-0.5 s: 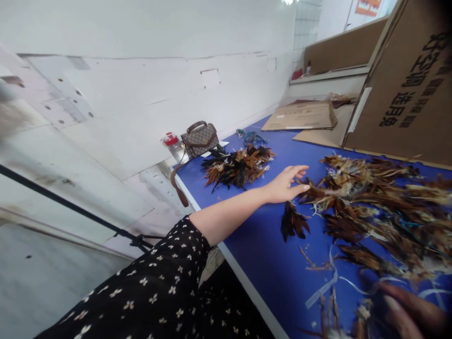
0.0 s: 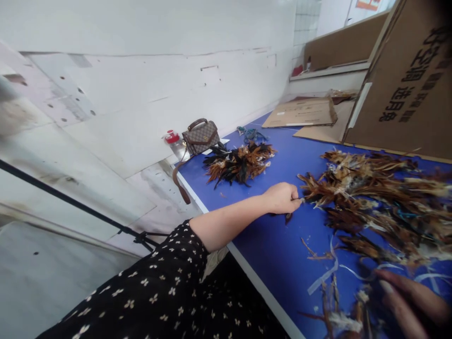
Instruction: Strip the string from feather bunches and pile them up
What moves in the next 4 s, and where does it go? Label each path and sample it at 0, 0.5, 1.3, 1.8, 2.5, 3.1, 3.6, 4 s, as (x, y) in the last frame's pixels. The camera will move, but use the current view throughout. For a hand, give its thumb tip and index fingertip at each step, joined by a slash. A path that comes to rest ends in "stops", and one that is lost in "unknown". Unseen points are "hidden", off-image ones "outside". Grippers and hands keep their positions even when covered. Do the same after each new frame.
dark brown feather bunch: (288, 214) (301, 202) (345, 267) (325, 277) (347, 276) (345, 274) (346, 276) (344, 280)
left hand: (302, 203)/(294, 203) (315, 189)/(313, 193) (345, 275)/(367, 242) (356, 261)/(359, 286) (353, 272)/(345, 269) (345, 266)/(339, 269) (344, 271)/(341, 278) (343, 272)/(339, 280)

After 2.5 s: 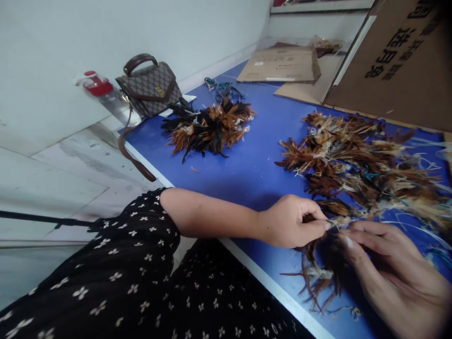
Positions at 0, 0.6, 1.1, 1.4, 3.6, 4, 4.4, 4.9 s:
dark brown feather bunch: (326, 237) (325, 236) (324, 236) (323, 241) (286, 214) (288, 226) (292, 234) (288, 225)
sparse tuft of brown feathers: (320, 278) (320, 278) (320, 278) (320, 278) (320, 278) (321, 271) (317, 254) (313, 257)
left hand: (333, 234)/(324, 231) (326, 229)/(320, 232) (323, 233)/(320, 238) (322, 234)/(318, 240) (318, 190)/(309, 199) (323, 201)/(314, 217) (330, 215)/(320, 229) (331, 205)/(315, 217)
right hand: (344, 246)/(343, 239) (344, 246)/(348, 240) (348, 242)/(356, 236) (335, 242)/(336, 235) (330, 279)/(327, 268) (345, 264)/(346, 268) (335, 230)/(336, 226) (322, 236)/(325, 232)

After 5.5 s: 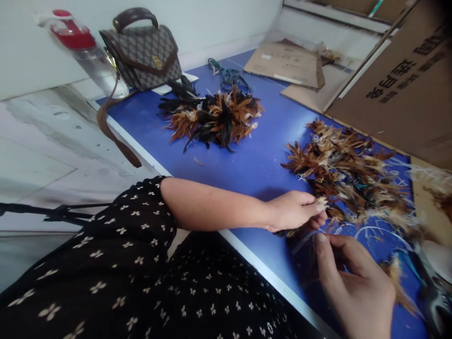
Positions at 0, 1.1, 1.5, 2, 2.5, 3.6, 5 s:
dark brown feather bunch: (304, 221) (292, 192) (297, 204) (307, 236) (300, 222) (299, 238) (295, 241)
sparse tuft of brown feathers: (314, 259) (321, 261) (323, 265) (326, 259) (326, 268) (315, 253) (326, 255)
left hand: (328, 207)/(325, 218) (309, 162)/(306, 173) (338, 185)/(313, 186) (362, 231)/(331, 231) (322, 199)/(320, 212) (337, 224)/(332, 235) (345, 238)/(322, 236)

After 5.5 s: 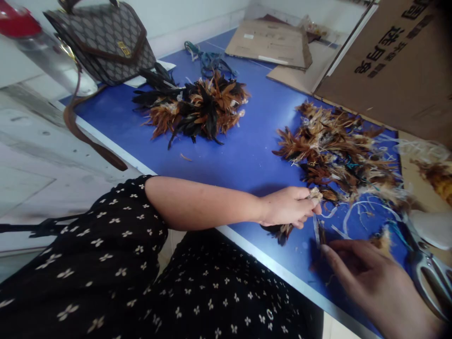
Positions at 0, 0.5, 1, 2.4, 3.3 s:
dark brown feather bunch: (290, 221) (293, 222) (296, 222) (289, 215) (292, 198)
left hand: (320, 202)/(317, 211) (341, 213)/(321, 214) (355, 217)/(321, 214) (315, 191)/(316, 200) (318, 165)/(308, 181)

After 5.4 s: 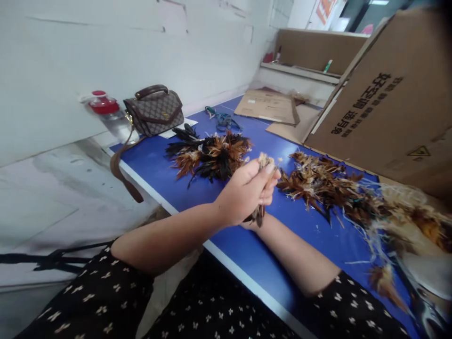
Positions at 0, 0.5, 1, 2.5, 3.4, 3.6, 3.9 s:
dark brown feather bunch: (260, 193) (301, 219) (304, 207) (298, 226) (302, 230) (298, 225) (296, 224)
left hand: (283, 162)/(276, 177) (322, 197)/(315, 211) (318, 190)/(314, 201) (319, 206)/(304, 215) (314, 209)/(311, 219) (306, 200)/(302, 212) (301, 198)/(299, 209)

